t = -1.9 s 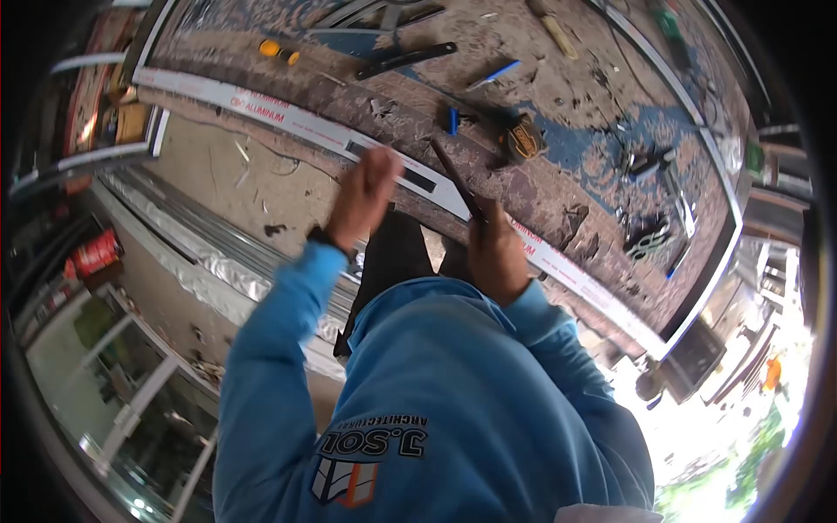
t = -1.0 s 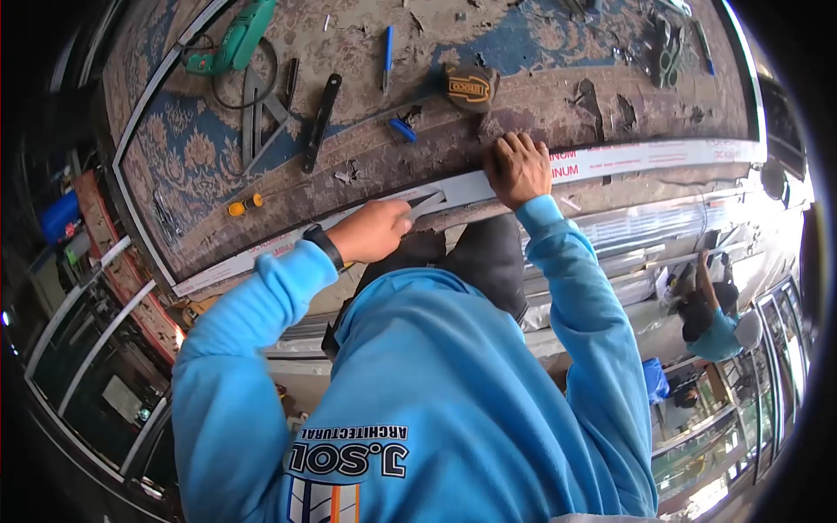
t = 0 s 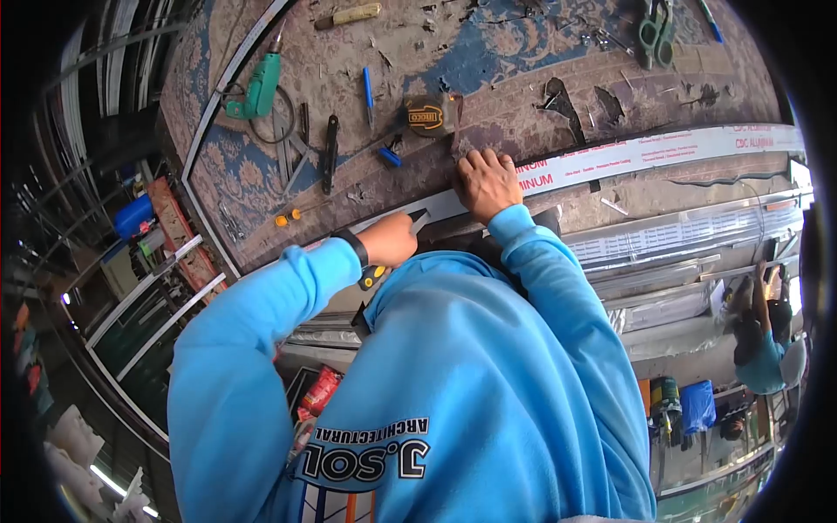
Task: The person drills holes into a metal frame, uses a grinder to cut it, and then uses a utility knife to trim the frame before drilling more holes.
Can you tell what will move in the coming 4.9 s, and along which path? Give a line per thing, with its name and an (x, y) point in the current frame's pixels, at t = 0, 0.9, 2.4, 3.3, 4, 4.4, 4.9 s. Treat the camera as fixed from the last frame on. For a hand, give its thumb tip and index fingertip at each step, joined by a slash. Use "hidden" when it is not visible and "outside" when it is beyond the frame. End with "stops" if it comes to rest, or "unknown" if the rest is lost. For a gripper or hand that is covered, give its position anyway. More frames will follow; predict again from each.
rectangular aluminum frame: (445, 205) (445, 205) (442, 207) (439, 210) (390, 233) (358, 247) (434, 216)
metal file with yellow-black handle: (396, 246) (327, 247) hidden (280, 141) stops
left hand: (414, 235)/(405, 244) (332, 236)/(340, 229) (325, 233)/(313, 216) (345, 253)/(340, 229) (308, 275)/(302, 247) (279, 288)/(273, 258) (338, 259)/(334, 235)
right hand: (457, 177)/(464, 171) (458, 176)/(466, 172) (445, 223)/(444, 182) (504, 190)/(533, 191) (480, 221)/(469, 196) (445, 223)/(438, 181) (478, 195)/(505, 190)

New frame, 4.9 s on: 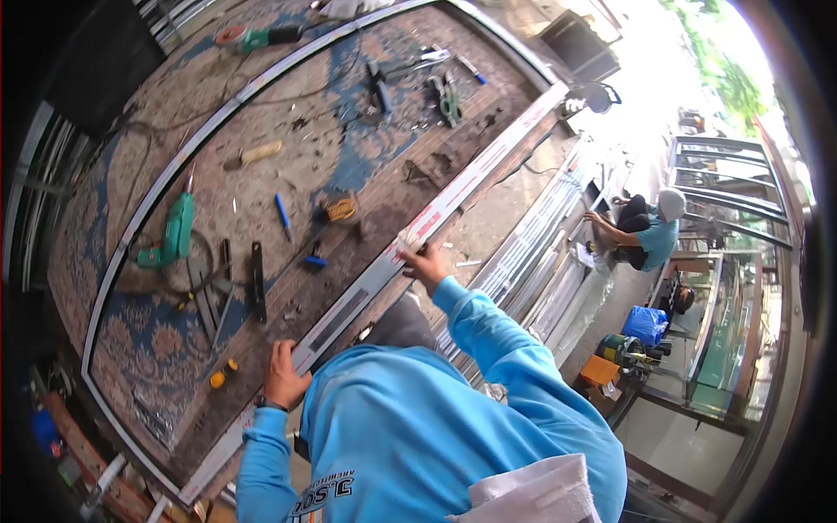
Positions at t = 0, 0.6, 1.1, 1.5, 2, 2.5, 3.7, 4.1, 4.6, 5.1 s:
long black latch handle: (259, 281) (259, 281) (257, 276) (268, 291) (268, 328) (290, 312) (333, 291) stops
slim black utility knife: (226, 259) (226, 259) (226, 259) (226, 259) (226, 259) (226, 259) (413, 264) (420, 299) (403, 314) (395, 313)
left hand: (306, 369)/(294, 344) (313, 356)/(293, 335) (268, 303)/(249, 297) (264, 299)/(260, 288) (275, 335)/(265, 326) (289, 342)/(277, 335) (334, 340)/(336, 331) stops
right hand: (398, 248)/(410, 244) (412, 248)/(418, 216) (360, 265)/(354, 250) (319, 276)/(314, 265) (306, 262)/(302, 252) (279, 265)/(269, 257) (417, 263)/(392, 248) (400, 299)/(399, 292) (387, 313)/(393, 313) (378, 311)/(386, 313)

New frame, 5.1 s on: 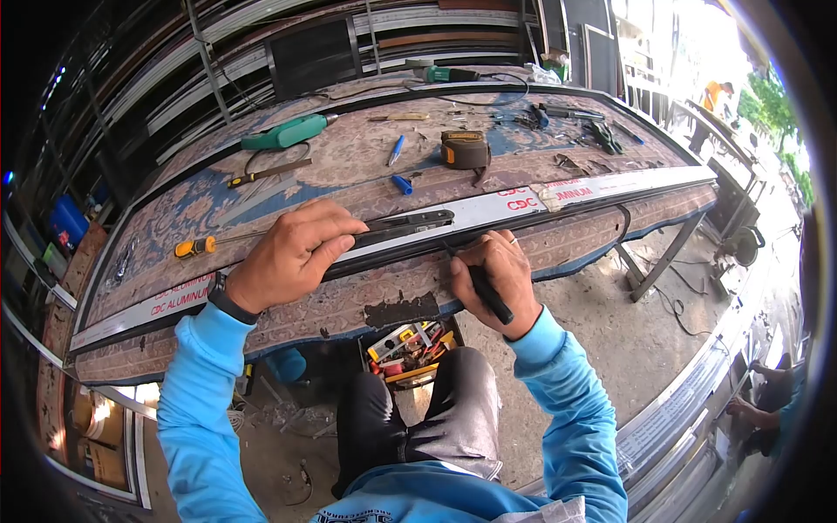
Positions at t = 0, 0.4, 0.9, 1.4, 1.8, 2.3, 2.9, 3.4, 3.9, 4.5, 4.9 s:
rectangular aluminum frame: (471, 212) (471, 212) (471, 212) (471, 212) (471, 212) (455, 230) (392, 261) (515, 237) (457, 289) (457, 289) (481, 257)
green electric drill: (293, 132) (293, 132) (293, 132) (293, 132) (293, 132) (293, 132) (293, 132) (293, 132) (294, 133) (263, 26) hidden
long black latch handle: (399, 227) (400, 226) (400, 223) (406, 226) (396, 217) (323, 164) stops
slim black utility knife: (485, 289) (475, 294) (469, 296) (459, 302) (544, 254) hidden hidden (287, 203) (294, 189) stops
right hand: (453, 264)/(467, 265) (448, 267)/(462, 268) (433, 271)/(447, 275) (424, 270)/(436, 274) (495, 220)/(490, 233) (434, 176)/(442, 183) (437, 256)/(438, 225) (280, 196)/(280, 182) (353, 170)/(354, 139) (489, 244)/(470, 172) (496, 190)/(501, 253)

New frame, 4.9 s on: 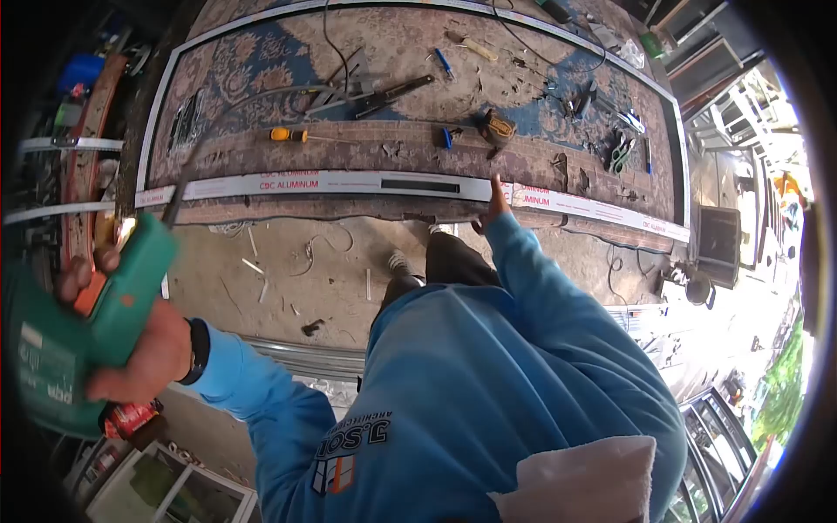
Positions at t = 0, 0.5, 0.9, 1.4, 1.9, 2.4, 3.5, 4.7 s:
rectangular aluminum frame: (473, 190) (476, 192) (528, 103) (512, 87) (513, 82) (510, 73) (516, 65) (516, 69)
green electric drill: (63, 346) (148, 334) (347, 261) (477, 232) (499, 226) (513, 208) (534, 214) (527, 197)
left hand: (93, 395)/(58, 288) (236, 413)/(193, 302) (374, 366)/(259, 283) (501, 324)/(452, 223) (528, 312)/(484, 215) (534, 300)/(513, 178) (527, 309)/(557, 204) (557, 281)/(515, 185)
right hand: (497, 173)/(486, 193) (493, 173)/(488, 177) (584, 98)/(557, 89) (567, 83)/(556, 79) (573, 78)/(559, 73) (568, 71)/(555, 64) (572, 66)/(562, 59) (573, 68)/(564, 64)

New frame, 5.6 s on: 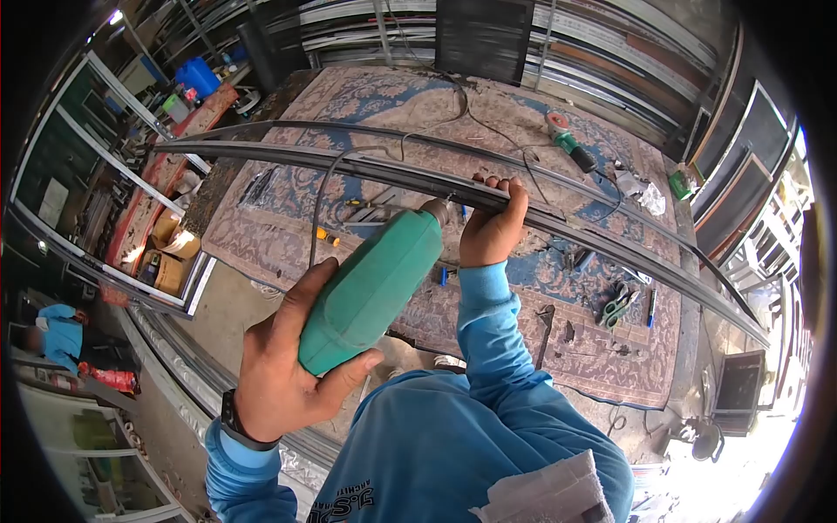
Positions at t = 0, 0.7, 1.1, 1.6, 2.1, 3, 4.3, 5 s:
green electric drill: (374, 285) (380, 275) (375, 263) (349, 244) (411, 287) (419, 310) (395, 298) (388, 303)
left hand: (376, 360)/(331, 263) (380, 341)/(340, 240) (373, 327)/(340, 233) (343, 296)/(327, 237) (382, 355)/(386, 255) (412, 364)/(386, 304) (392, 358)/(363, 286) (376, 363)/(356, 287)
right hand: (518, 183)/(510, 182) (514, 183)/(508, 185) (511, 185)/(507, 188) (511, 187)/(504, 188) (513, 180)/(513, 181) (518, 182)/(510, 181) (515, 189)/(510, 188) (506, 198)/(508, 195)

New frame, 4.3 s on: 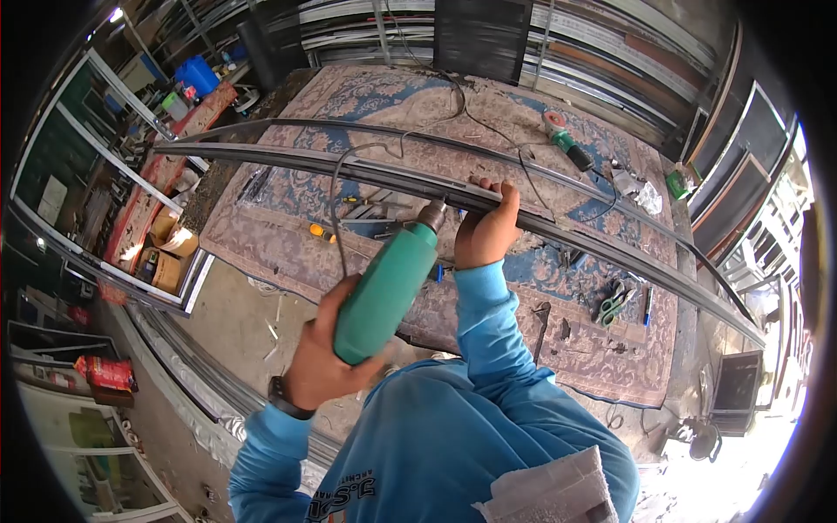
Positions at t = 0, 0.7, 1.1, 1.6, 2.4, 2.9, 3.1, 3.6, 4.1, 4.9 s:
rectangular aluminum frame: (468, 194) (467, 201) (466, 200) (465, 207) stops
green electric drill: (388, 290) (382, 295) (377, 286) (373, 276) (362, 297) (366, 281) (370, 278) (362, 261) (366, 247) (377, 262)
left hand: (385, 349)/(357, 277) (370, 354)/(350, 278) (370, 344)/(347, 260) (365, 337)/(332, 252) (352, 362)/(314, 277) (357, 346)/(319, 257) (359, 345)/(324, 254) (346, 324)/(317, 234) (343, 306)/(327, 211) (367, 315)/(349, 233)
right hand: (509, 184)/(504, 183) (501, 193)/(502, 190) (500, 193)/(503, 189) (495, 203)/(498, 202) stops

